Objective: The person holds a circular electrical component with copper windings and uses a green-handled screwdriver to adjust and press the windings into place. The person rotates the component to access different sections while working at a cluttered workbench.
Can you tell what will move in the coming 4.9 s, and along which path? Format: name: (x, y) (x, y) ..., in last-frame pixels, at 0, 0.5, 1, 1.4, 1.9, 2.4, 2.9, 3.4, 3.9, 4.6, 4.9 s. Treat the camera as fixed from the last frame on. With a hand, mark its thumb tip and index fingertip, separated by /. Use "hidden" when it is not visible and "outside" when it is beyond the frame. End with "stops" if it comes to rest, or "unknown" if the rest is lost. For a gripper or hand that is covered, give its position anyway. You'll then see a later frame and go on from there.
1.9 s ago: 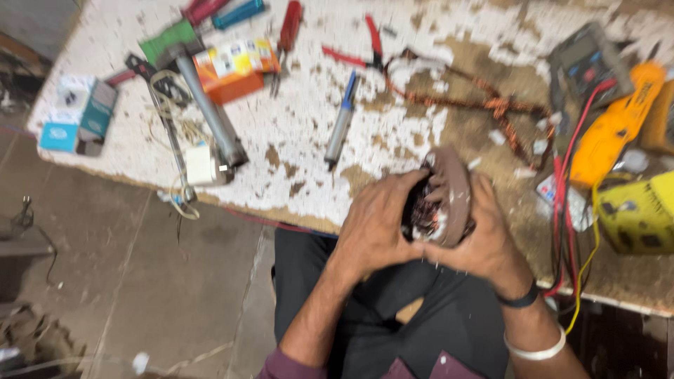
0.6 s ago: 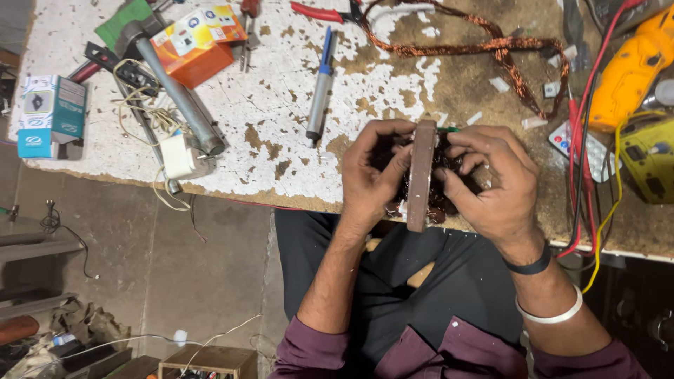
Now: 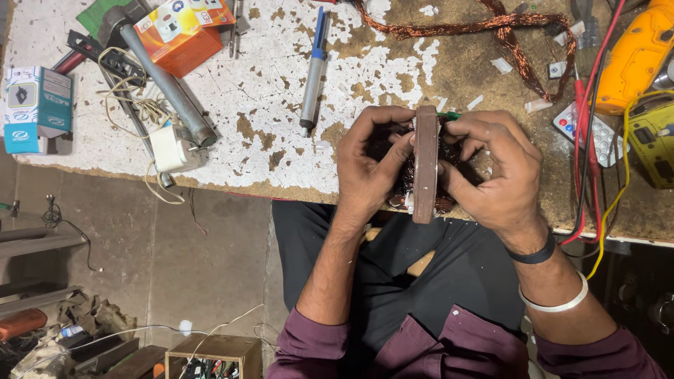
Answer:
round motor stator with copper windings: (425, 164) (433, 167) (446, 167) (443, 169) (430, 168) (442, 163) (448, 169) (434, 176) (438, 171) (466, 164) (464, 160)
left hand: (418, 137)/(408, 117) (426, 145)/(410, 126) (415, 144)/(417, 130) (418, 138)/(418, 131) (412, 129)/(416, 121) (418, 135)/(413, 125) (421, 138)/(422, 130) (424, 137)/(443, 123) (412, 136)/(431, 116) (471, 229)/(430, 99) (471, 216)/(434, 100)
right hand: (439, 161)/(453, 125) (439, 152)/(456, 127) (444, 134)/(465, 128) (441, 143)/(468, 135) (457, 143)/(465, 139) (445, 137)/(463, 138) (441, 147)/(470, 143) (450, 142)/(462, 148) (449, 150)/(457, 151) (447, 150)/(462, 131) (443, 158)/(449, 140)

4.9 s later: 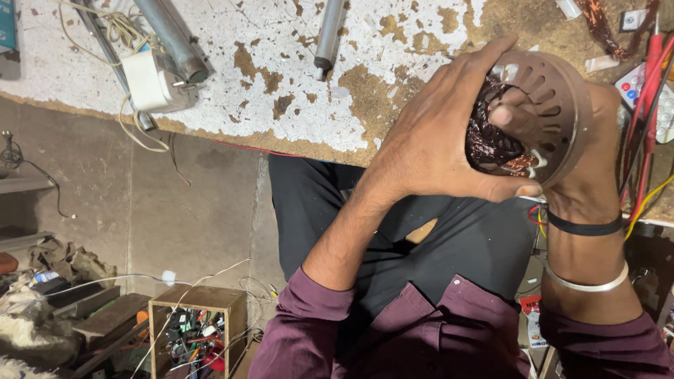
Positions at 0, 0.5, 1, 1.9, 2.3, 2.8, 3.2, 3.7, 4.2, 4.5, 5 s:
round motor stator with copper windings: (527, 120) (522, 111) (511, 120) (511, 115) (508, 115) (486, 117) (482, 118) (443, 109) (450, 124) stops
left hand: (523, 189)/(503, 34) (527, 178)/(495, 26) (483, 96)/(482, 52) (470, 74)/(482, 48) (473, 72)/(483, 45) (468, 64)/(483, 45) (454, 69)/(472, 47) (386, 63)/(449, 25) (435, 124)/(462, 25) (436, 121)/(462, 25) unknown
right hand: (499, 116)/(509, 92) (605, 90)/(519, 91) (574, 162)/(521, 85) (522, 172)/(501, 104) (533, 157)/(501, 95) (489, 173)/(477, 114) (509, 180)/(477, 117) (416, 202)/(479, 92) (488, 131)/(486, 92) (490, 122)/(490, 77) (491, 122)/(491, 78)

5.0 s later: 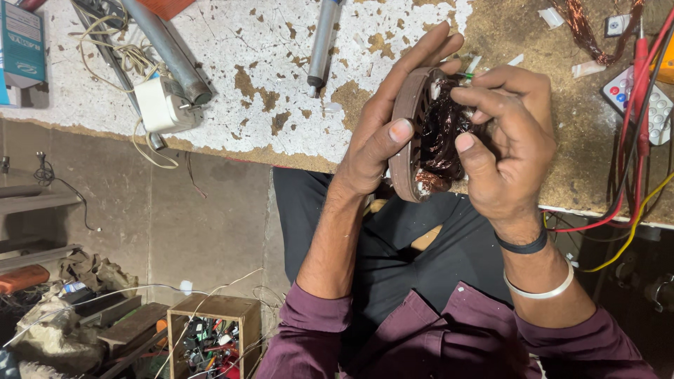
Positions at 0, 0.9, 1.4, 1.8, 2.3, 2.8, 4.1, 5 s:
right hand: (458, 134)/(462, 93) (462, 106)/(467, 92) (473, 99)/(478, 88) (471, 81)/(479, 80) (461, 116)/(464, 102) (458, 121)/(463, 95) (463, 121)/(464, 92) (445, 131)/(467, 101)

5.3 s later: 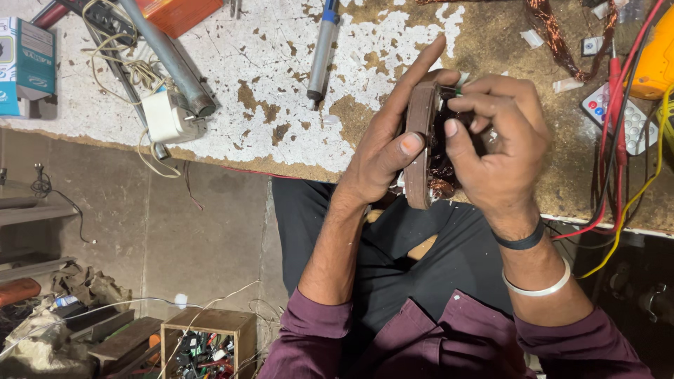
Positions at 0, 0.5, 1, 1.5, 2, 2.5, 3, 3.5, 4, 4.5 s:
round motor stator with copper windings: (423, 145) (435, 147) (439, 160) (446, 171) (440, 170) (442, 168) (432, 166) (427, 155) stops
left hand: (412, 148)/(430, 58) (419, 149)/(434, 57) (419, 168)/(432, 49) (429, 176)/(441, 55) (424, 178)/(434, 55) (423, 175)/(435, 52) (405, 168)/(436, 53) (412, 158)/(435, 52) stops
right hand: (445, 118)/(455, 108) (469, 174)/(471, 159) (475, 322)/(476, 314) (491, 330)/(503, 327) (501, 368)/(522, 376) outside (488, 114)/(499, 109) (451, 131)/(453, 108) (450, 135)/(451, 110) (442, 127)/(453, 115)

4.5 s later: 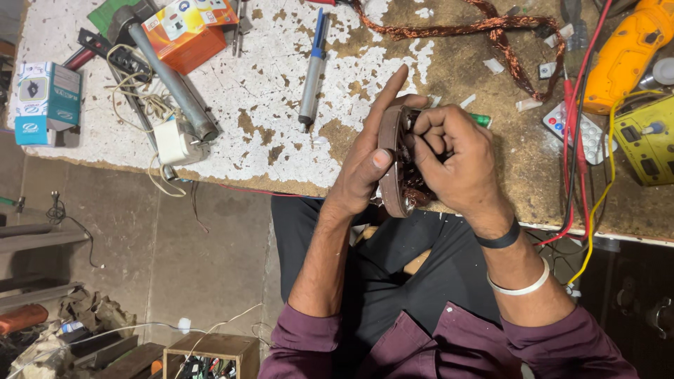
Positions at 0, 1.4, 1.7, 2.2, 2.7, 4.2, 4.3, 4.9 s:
round motor stator with copper windings: (399, 161) (396, 157) (400, 157) (408, 157) (440, 148) (432, 136) (439, 136) (446, 141)
left hand: (384, 161)/(401, 74) (380, 149)/(398, 79) (386, 149)/(406, 86) (399, 149)/(414, 91) (457, 204)/(408, 85) (461, 194)/(394, 107) (459, 195)/(399, 117) (462, 197)/(419, 126)
right hand: (415, 139)/(423, 127) (410, 128)/(418, 126) (418, 129)/(423, 118) (426, 165)/(425, 150) (426, 157)/(436, 134) (421, 199)/(429, 146) (423, 196)/(431, 154) (426, 202)/(441, 155)

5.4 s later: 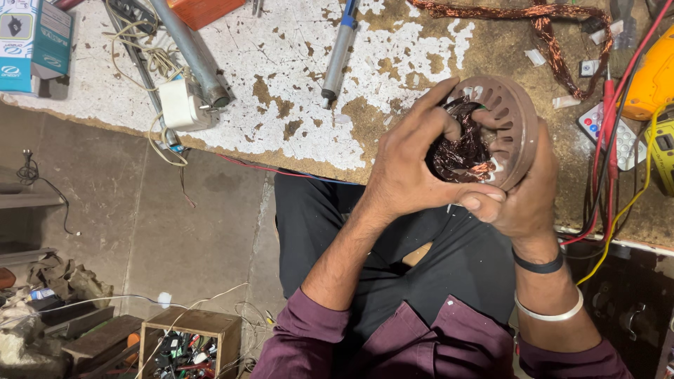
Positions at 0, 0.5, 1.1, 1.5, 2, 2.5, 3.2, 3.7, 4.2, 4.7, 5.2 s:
round motor stator with copper windings: (485, 135) (484, 134) (479, 134) (478, 133) (478, 135) (470, 131) (473, 126) (473, 131) stops
left hand: (493, 194)/(450, 138) (490, 186)/(458, 130) (487, 193)/(447, 151) (483, 186)/(436, 156) (484, 197)/(447, 115) (481, 184)/(439, 93) (485, 180)/(444, 91) (485, 185)/(445, 95) (485, 186)/(452, 98) (486, 189)/(451, 102) (479, 185)/(459, 130)
right hand: (462, 200)/(500, 116) (467, 195)/(494, 128) (460, 201)/(483, 115) (452, 191)/(477, 123) (459, 200)/(466, 135) (481, 195)/(497, 100) (485, 189)/(493, 93) (488, 197)/(493, 89) (489, 199)/(500, 90) (490, 200)/(497, 94) (480, 198)/(489, 97)

